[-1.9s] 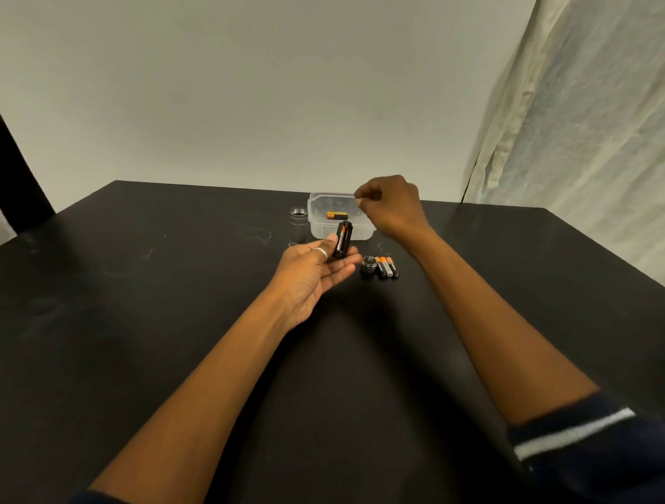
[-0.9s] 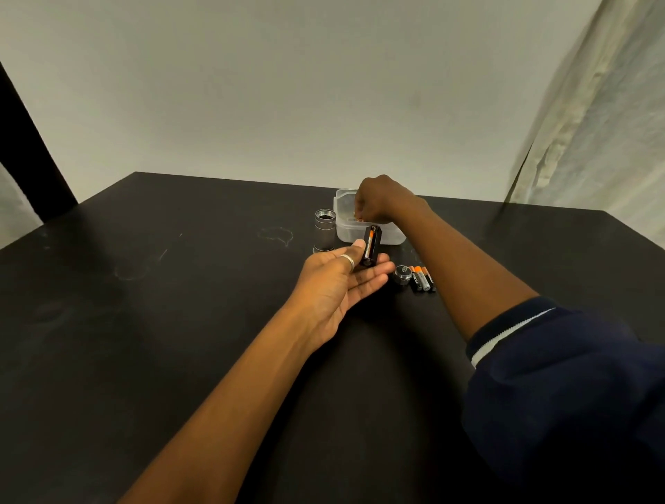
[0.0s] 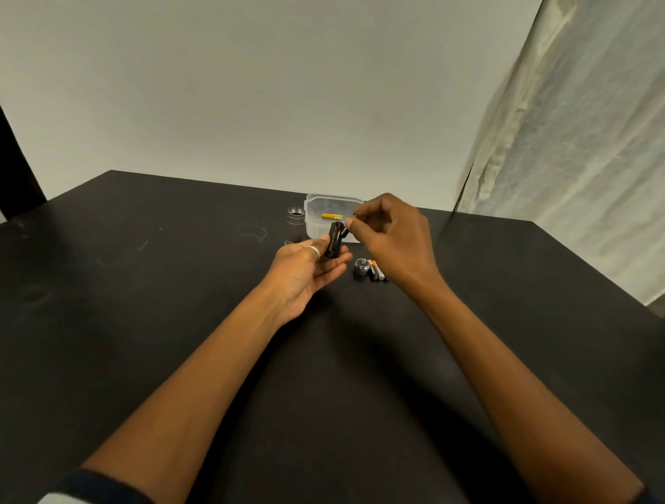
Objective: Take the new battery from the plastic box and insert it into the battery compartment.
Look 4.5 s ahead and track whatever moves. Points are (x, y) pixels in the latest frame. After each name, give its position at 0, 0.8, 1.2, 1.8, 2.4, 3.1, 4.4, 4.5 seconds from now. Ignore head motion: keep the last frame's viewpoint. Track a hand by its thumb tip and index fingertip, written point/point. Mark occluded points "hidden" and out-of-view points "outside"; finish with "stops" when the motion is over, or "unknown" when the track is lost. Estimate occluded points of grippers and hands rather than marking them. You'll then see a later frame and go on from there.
black cylindrical battery holder: (335, 239) (335, 239) (343, 240) (347, 246) (336, 242) (335, 241) (327, 237) (326, 236)
yellow and black battery: (347, 227) (341, 240) (348, 239) hidden hidden hidden hidden hidden
yellow and black battery: (331, 216) (331, 216) (331, 216) (331, 216) (331, 216) (331, 206) (347, 222) (351, 220)
left hand: (327, 240)/(341, 244) (328, 243)/(340, 246) (334, 246)/(347, 248) (346, 241)/(356, 249) (331, 241)/(342, 250) (332, 240)/(343, 248) (321, 233)/(340, 241) (320, 235)/(339, 242)
right hand: (351, 219)/(357, 215) (331, 251)/(343, 227) (337, 251)/(345, 229) (348, 227)/(348, 232) (346, 209)/(338, 209) (338, 207)/(327, 202) (350, 221)/(356, 216) (353, 217)/(361, 214)

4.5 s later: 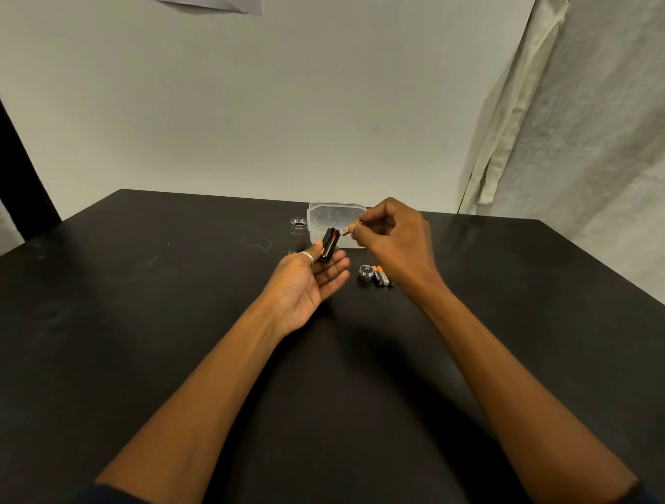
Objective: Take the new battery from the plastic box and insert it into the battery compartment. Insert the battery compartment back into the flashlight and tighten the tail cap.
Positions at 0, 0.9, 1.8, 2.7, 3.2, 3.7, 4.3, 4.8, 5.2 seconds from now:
black cylindrical battery holder: (328, 244) (330, 244) (339, 248) (344, 233) (360, 224) (366, 224) (357, 230) hidden hidden
yellow and black battery: (351, 228) (329, 241) (339, 251) (353, 236) (362, 227) (372, 221) (358, 232) hidden hidden
silver flashlight body: (298, 234) (298, 234) (298, 234) (298, 234) (298, 234) (306, 238) (327, 248) stops
left hand: (322, 244)/(341, 250) (324, 246)/(340, 247) (334, 245)/(350, 253) (331, 244)/(346, 247) (315, 231)/(281, 214) (313, 247)/(303, 233) (333, 258)/(329, 233) stops
right hand: (353, 225)/(361, 221) (324, 253)/(329, 229) (339, 244)/(341, 238) (343, 245)/(350, 217) (368, 222)/(373, 211) (376, 219)/(369, 221) (365, 224)/(369, 222) (361, 224)/(355, 232) (361, 273)/(366, 254)

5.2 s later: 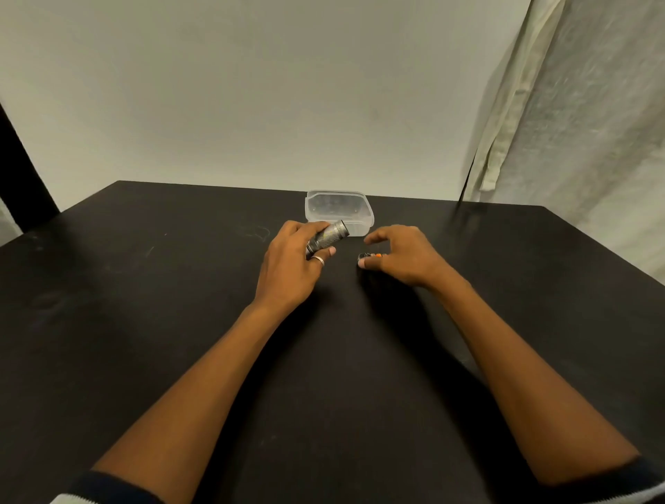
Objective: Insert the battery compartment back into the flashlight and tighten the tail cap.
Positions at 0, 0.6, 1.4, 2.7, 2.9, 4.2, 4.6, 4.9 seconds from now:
silver flashlight tail cap: (365, 259) (367, 235) (363, 223) (354, 237) (355, 237) stops
left hand: (331, 248)/(326, 222) (331, 248)/(327, 223) (330, 253)/(323, 231) (329, 258)/(326, 235) (330, 257)/(327, 234) stops
right hand: (359, 261)/(365, 242) (363, 240)/(364, 230) (363, 231)/(359, 214) (355, 242)/(352, 227) (354, 236)/(353, 228) (353, 225)/(355, 233) (356, 236)/(355, 239) (358, 215)/(361, 253)

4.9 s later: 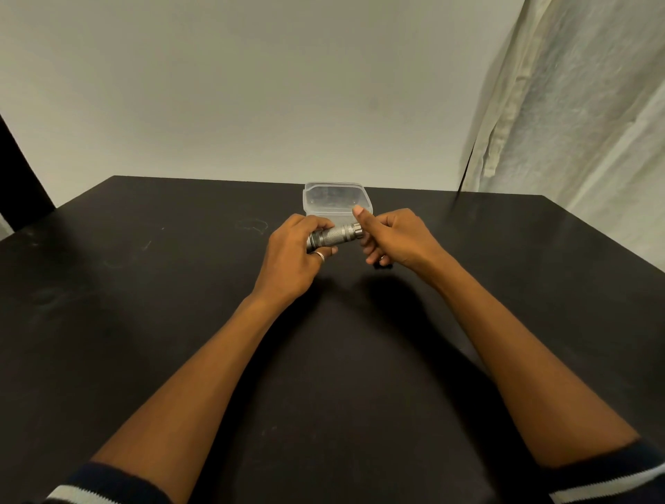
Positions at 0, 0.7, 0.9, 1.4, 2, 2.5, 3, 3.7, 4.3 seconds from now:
right hand: (356, 206)/(360, 244) (357, 226)/(354, 231) (356, 208)/(360, 245) (354, 230)/(354, 230) (357, 233)/(355, 232) (356, 242)/(353, 227) (353, 216)/(355, 240) (352, 223)/(355, 235) (351, 219)/(357, 243)

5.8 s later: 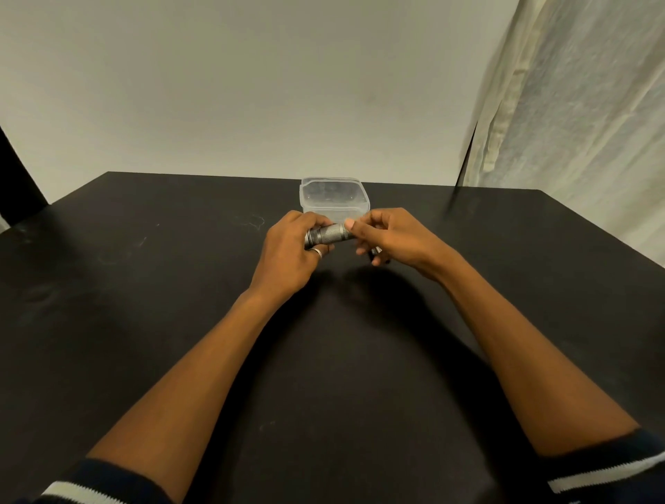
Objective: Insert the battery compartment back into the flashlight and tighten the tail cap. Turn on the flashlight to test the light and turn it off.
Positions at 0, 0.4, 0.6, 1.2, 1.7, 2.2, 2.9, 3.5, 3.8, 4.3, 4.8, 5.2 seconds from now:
silver flashlight body: (328, 235) (329, 235) (331, 234) (329, 234) (330, 229) (326, 214) (318, 240) (322, 246) stops
silver flashlight tail cap: (351, 231) (352, 231) (354, 232) (353, 229) (355, 220) (359, 211) (318, 264) stops
left hand: (329, 248)/(328, 225) (329, 247)/(327, 224) (330, 247)/(328, 224) (331, 247)/(328, 222) (331, 241)/(326, 217) (336, 207)/(298, 183) (325, 217)/(328, 230) (329, 223)/(334, 241) stops
right hand: (348, 222)/(352, 236) (349, 219)/(352, 240) (352, 211)/(356, 248) (352, 228)/(354, 235) (372, 193)/(364, 217) (346, 211)/(348, 204) (322, 266)/(306, 237) (324, 270)/(303, 249) stops

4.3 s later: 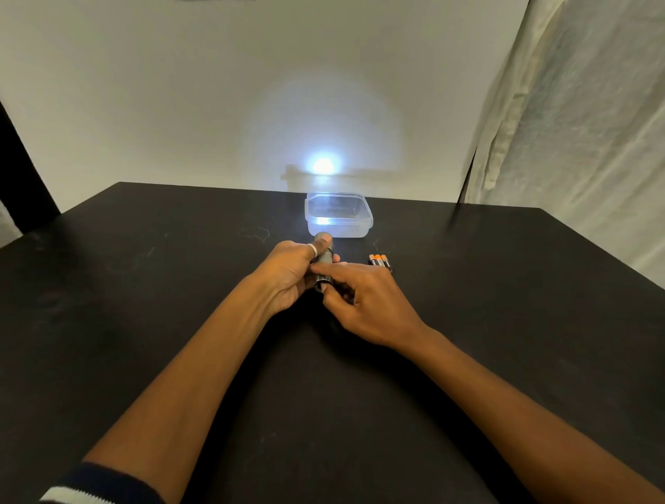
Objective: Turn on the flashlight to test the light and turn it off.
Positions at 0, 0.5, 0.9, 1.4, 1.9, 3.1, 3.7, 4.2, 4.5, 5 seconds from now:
silver flashlight body: (324, 259) (325, 260) (324, 259) (325, 259) (325, 257) (328, 259) (329, 261) (327, 260) (335, 248) (309, 223)
silver flashlight tail cap: (323, 284) (324, 284) (323, 282) (324, 283) (322, 283) (323, 279) (327, 282) (326, 274) (338, 241) (312, 202)
left hand: (331, 236)/(335, 257) (332, 238)/(336, 255) (330, 238)/(337, 254) (330, 239)/(337, 255) (334, 237)/(342, 255) (334, 238)/(338, 257) (335, 241)/(340, 261) (331, 236)/(331, 240) (323, 257)/(345, 251) (315, 250)/(312, 253)
right hand: (326, 283)/(307, 261) (327, 284)/(307, 264) (326, 284)/(308, 259) (327, 285)/(309, 264) (315, 290)/(310, 263) (328, 279)/(314, 254) (330, 281)/(316, 262) (322, 285)/(318, 247) (333, 252)/(331, 231) (301, 215)/(311, 209)

